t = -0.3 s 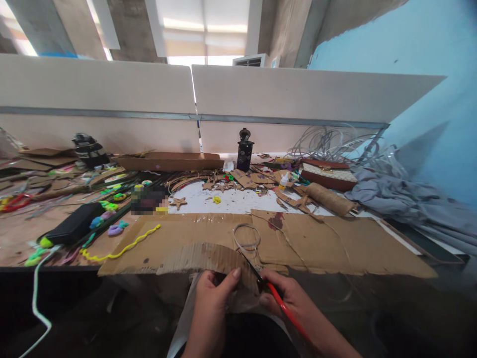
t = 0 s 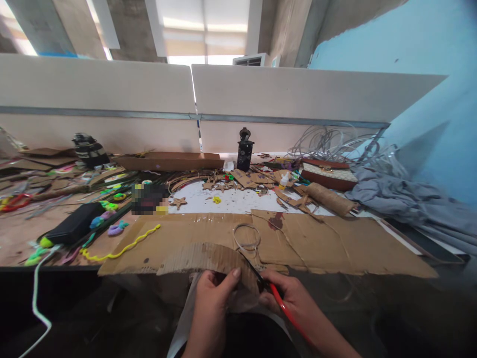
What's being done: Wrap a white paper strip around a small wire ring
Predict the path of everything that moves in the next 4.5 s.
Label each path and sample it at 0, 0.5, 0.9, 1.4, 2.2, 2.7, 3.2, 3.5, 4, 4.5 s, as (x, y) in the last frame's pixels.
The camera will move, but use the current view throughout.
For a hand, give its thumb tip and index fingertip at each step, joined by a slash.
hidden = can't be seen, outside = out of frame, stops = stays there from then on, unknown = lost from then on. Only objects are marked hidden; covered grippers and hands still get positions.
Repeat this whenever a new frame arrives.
scissors with red and yellow handles: (268, 284) (267, 283) (268, 284) (271, 281) (268, 287) (273, 278) (269, 269) (270, 262) (268, 266) (267, 269)
curved cardboard strip with one white side: (212, 257) (212, 256) (212, 256) (212, 254) (213, 253) (213, 254) (243, 301) (247, 297) (252, 298) (253, 301)
left hand: (239, 267)/(234, 267) (239, 267)/(234, 264) (240, 268)/(234, 266) (240, 268)/(234, 262) (244, 271)/(238, 263) (242, 267)/(236, 261) (234, 272)/(244, 262) (228, 264)/(229, 247) (232, 249)/(230, 257) (232, 246)/(229, 260)
right hand: (255, 297)/(258, 299) (254, 297)/(257, 297) (253, 295)/(262, 301) (261, 293)/(261, 295) (256, 298)/(261, 303) (259, 285)/(263, 290) (259, 277)/(252, 271) (255, 275)/(256, 261) (254, 282)/(254, 268) (254, 281)/(251, 267)

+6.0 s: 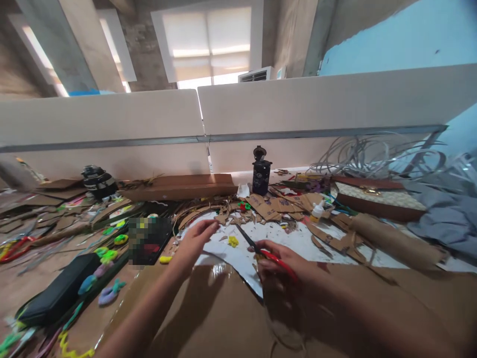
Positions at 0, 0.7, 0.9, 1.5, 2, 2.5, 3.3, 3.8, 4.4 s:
scissors with red and yellow handles: (260, 251) (259, 215) (252, 217) (245, 216) (253, 224) (254, 227) (254, 227) (255, 226) (258, 232)
curved cardboard strip with one white side: (237, 257) (224, 239) (224, 239) hidden hidden hidden hidden hidden hidden
left hand: (217, 224)/(218, 224) (266, 227)/(261, 217) (258, 222)/(253, 215) (248, 219)/(248, 218) (256, 227)/(256, 232) (257, 229)/(256, 234) (259, 230)/(255, 235) (260, 228)/(256, 235) (259, 236)/(262, 240)
right hand: (257, 263)/(253, 252) (258, 234)/(258, 210) (255, 241)/(253, 208) (258, 215)/(255, 215) (257, 210)/(259, 211) (273, 204)/(267, 205) (268, 200)/(269, 198) (269, 194)/(271, 197) (256, 220)/(255, 214)

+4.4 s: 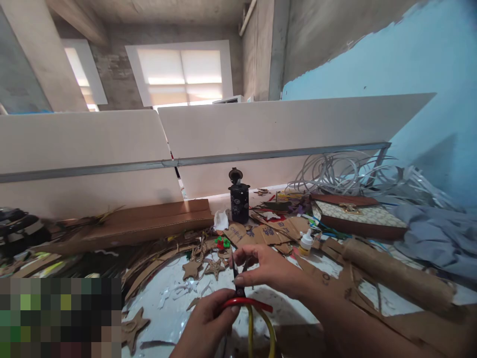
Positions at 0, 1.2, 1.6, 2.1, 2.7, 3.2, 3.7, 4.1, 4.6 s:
right hand: (234, 286)/(233, 269) (243, 269)/(241, 270) (245, 267)/(240, 267) (243, 271)/(239, 272) (246, 268)/(239, 271) (241, 267)/(238, 269) (245, 266)/(240, 269) (244, 269)/(239, 272) (244, 273)/(240, 279)

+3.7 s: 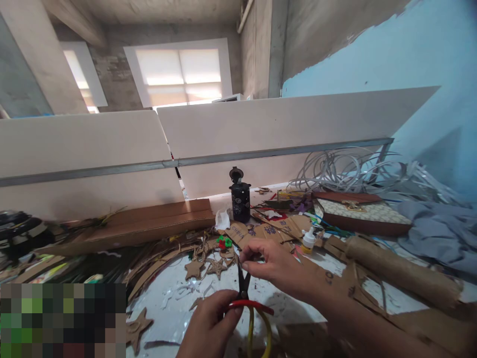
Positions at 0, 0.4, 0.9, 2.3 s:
right hand: (248, 266)/(242, 268) (246, 268)/(242, 272) (246, 272)/(242, 278) (252, 269)/(245, 270)

